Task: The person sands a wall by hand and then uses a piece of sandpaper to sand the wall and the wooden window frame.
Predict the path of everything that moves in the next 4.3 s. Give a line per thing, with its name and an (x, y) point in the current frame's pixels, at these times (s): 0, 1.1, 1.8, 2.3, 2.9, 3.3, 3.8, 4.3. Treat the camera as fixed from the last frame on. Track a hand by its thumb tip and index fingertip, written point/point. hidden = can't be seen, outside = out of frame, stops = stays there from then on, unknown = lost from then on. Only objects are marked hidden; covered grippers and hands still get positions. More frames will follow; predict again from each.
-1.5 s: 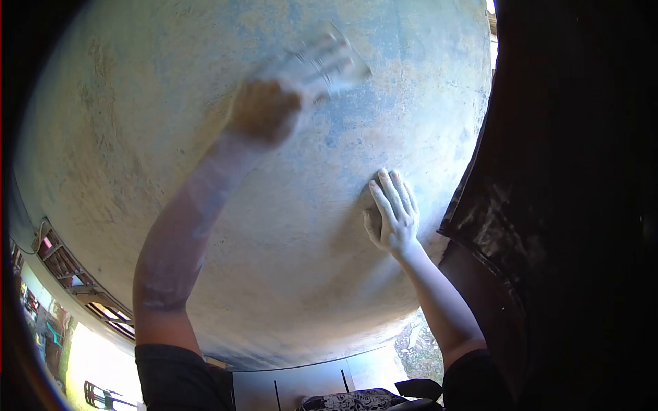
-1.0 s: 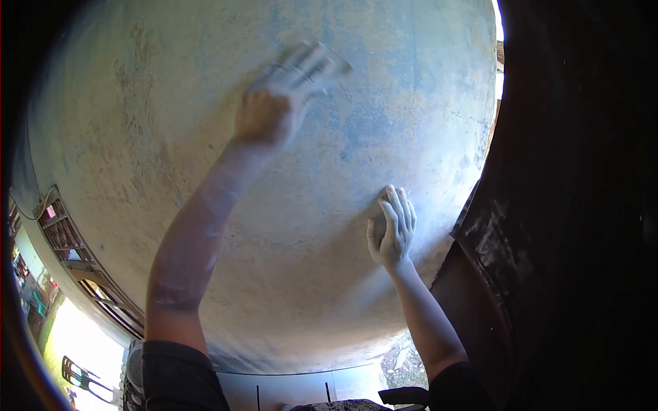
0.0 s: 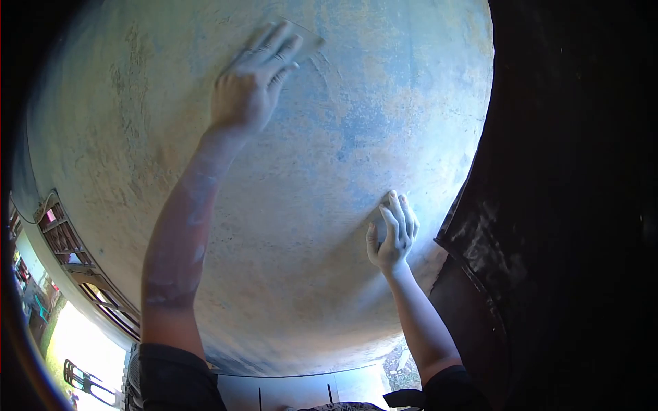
dusty gray sandpaper piece: (291, 44) (286, 9) (331, 16) outside (382, 22) (362, 1) outside (390, 76)
left hand: (288, 65)/(299, 43) (284, 21)/(296, 4) (335, 36)/(352, 19) (328, 5)/outside (389, 43)/(402, 33) (363, 16)/(379, 7) (363, 13)/(378, 6) (380, 98)/(399, 96)
right hand: (374, 221)/(382, 207) (372, 223)/(379, 210) (386, 223)/(393, 208) (372, 210)/(389, 191) (363, 219)/(383, 198) unknown

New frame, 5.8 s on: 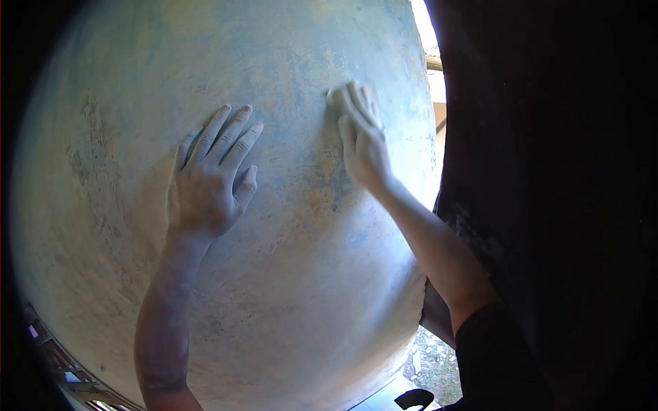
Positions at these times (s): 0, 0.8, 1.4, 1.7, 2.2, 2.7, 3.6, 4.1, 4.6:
dusty gray sandpaper piece: (209, 149) (209, 160) (209, 162) (190, 161) (191, 158) (183, 158) (159, 153) stops
folded gray sandpaper piece: (347, 101) (368, 118) (385, 75) (319, 150) (311, 122) (300, 60) (360, 30) (365, 55) (308, 107)
left hand: (243, 170)/(256, 124) (241, 173)/(253, 136) (241, 176)/(254, 139) (228, 168)/(233, 135) (227, 169)/(229, 140) (219, 165)/(222, 133) (194, 162)/(191, 118) (196, 164)/(194, 120) (198, 168)/(195, 126)
right hand: (343, 116)/(341, 90) (370, 131)/(368, 106) (381, 81)/(385, 59) (300, 192)/(278, 163) (294, 155)/(274, 119) (280, 75)/(274, 42) (351, 32)/(351, 13) (359, 60)/(353, 39) (300, 124)/(287, 95)

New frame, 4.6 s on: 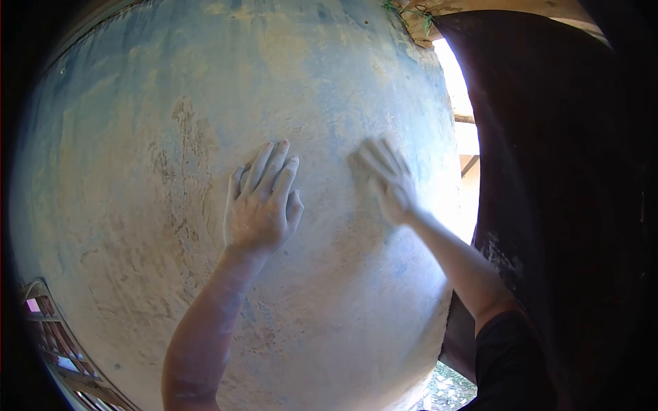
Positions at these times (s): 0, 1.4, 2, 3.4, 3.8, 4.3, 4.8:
dusty gray sandpaper piece: (256, 179) (257, 194) (197, 216) (200, 218) (208, 217) (189, 191) (190, 191)
folded gray sandpaper piece: (376, 158) (377, 75) (381, 68) (278, 136) (345, 76) (345, 71) (351, 79)
left hand: (288, 195)/(292, 160) (290, 211)/(295, 177) (230, 231)/(230, 189) (227, 238)/(226, 197) (234, 240)/(235, 203) (222, 211)/(222, 171) (220, 211)/(220, 171)
right hand: (369, 172)/(359, 147) (364, 72)/(367, 56) (358, 62)/(357, 45) (261, 150)/(252, 118) (330, 83)/(333, 62) (331, 77)/(330, 56) (336, 83)/(335, 67)

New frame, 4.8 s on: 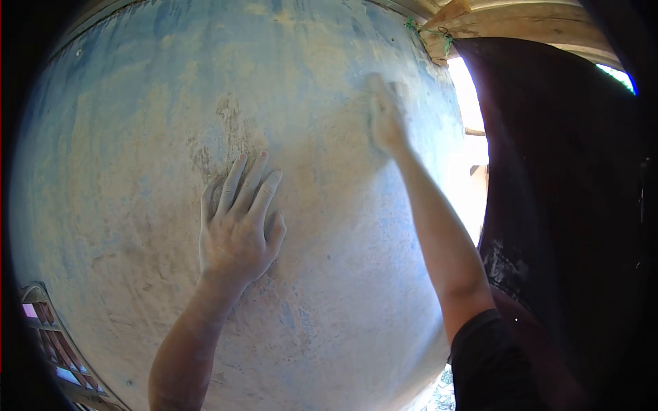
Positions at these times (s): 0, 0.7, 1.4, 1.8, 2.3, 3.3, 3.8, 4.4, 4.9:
dusty gray sandpaper piece: (236, 192) (240, 201) (253, 194) (286, 164) (282, 173) (163, 175) (176, 184) (181, 192) (154, 208)
folded gray sandpaper piece: (385, 94) (331, 156) (387, 96) (368, 154) (362, 173) (367, 84) (312, 90) (312, 96) (275, 140)
left hand: (268, 215)/(273, 173) (275, 224)/(276, 183) (285, 218)/(293, 178) (318, 186)/(326, 150) (313, 199)/(323, 163) (195, 186)/(204, 159) (205, 199)/(209, 170) (206, 210)/(207, 183) (180, 230)/(184, 201)
right hand: (372, 97)/(369, 81) (305, 170)/(294, 141) (383, 109)/(381, 94) (360, 177)/(347, 152) (349, 201)/(331, 176) (344, 80)/(341, 61) (296, 93)/(290, 74) (291, 96)/(287, 76) (251, 153)/(243, 129)

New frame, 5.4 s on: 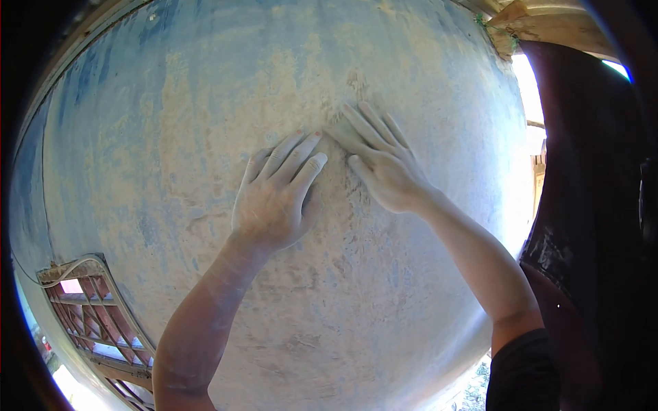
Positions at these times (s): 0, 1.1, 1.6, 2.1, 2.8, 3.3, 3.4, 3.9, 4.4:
dusty gray sandpaper piece: (284, 166) (297, 163) (298, 159) (226, 142) (176, 158) (154, 167) (151, 175) (156, 187) (158, 187)
folded gray sandpaper piece: (362, 129) (410, 75) (437, 53) (378, 95) (397, 83) (302, 127) (359, 91) (305, 114) (310, 104)
left hand: (308, 188)/(319, 157) (327, 186)/(337, 154) (324, 185)/(335, 151) (256, 156)/(259, 119) (209, 174)/(212, 131) (182, 181)/(182, 139) (176, 189)/(174, 148) (183, 205)/(181, 162) (185, 205)/(184, 164)
right hand: (346, 153)/(329, 125) (389, 77)/(390, 49) (421, 46)/(418, 31) (356, 108)/(340, 83) (375, 81)/(371, 61) (279, 147)/(261, 127) (337, 92)/(324, 76) (276, 131)/(268, 100) (296, 112)/(294, 89)

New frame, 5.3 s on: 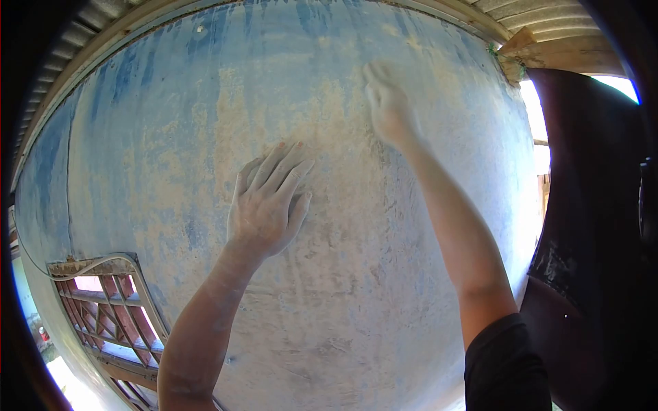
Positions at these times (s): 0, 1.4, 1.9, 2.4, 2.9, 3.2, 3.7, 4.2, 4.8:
dusty gray sandpaper piece: (271, 177) (223, 169) (193, 171) (192, 191) (192, 192) (195, 193) hidden hidden (194, 197)
folded gray sandpaper piece: (380, 80) (395, 118) (294, 107) (281, 141) (285, 132) (353, 76) (355, 78) (341, 77) (280, 145)
left hand: (302, 194)/(308, 161) (252, 179)/(252, 144) (220, 178)/(213, 143) (219, 205)/(215, 174) stops
right hand: (369, 84)/(365, 64) (383, 129)/(366, 109) (282, 121)/(269, 99) (278, 154)/(265, 137) (285, 149)/(271, 130) (348, 85)/(337, 74) (357, 86)/(343, 80) (338, 91)/(321, 86) (290, 172)/(281, 146)

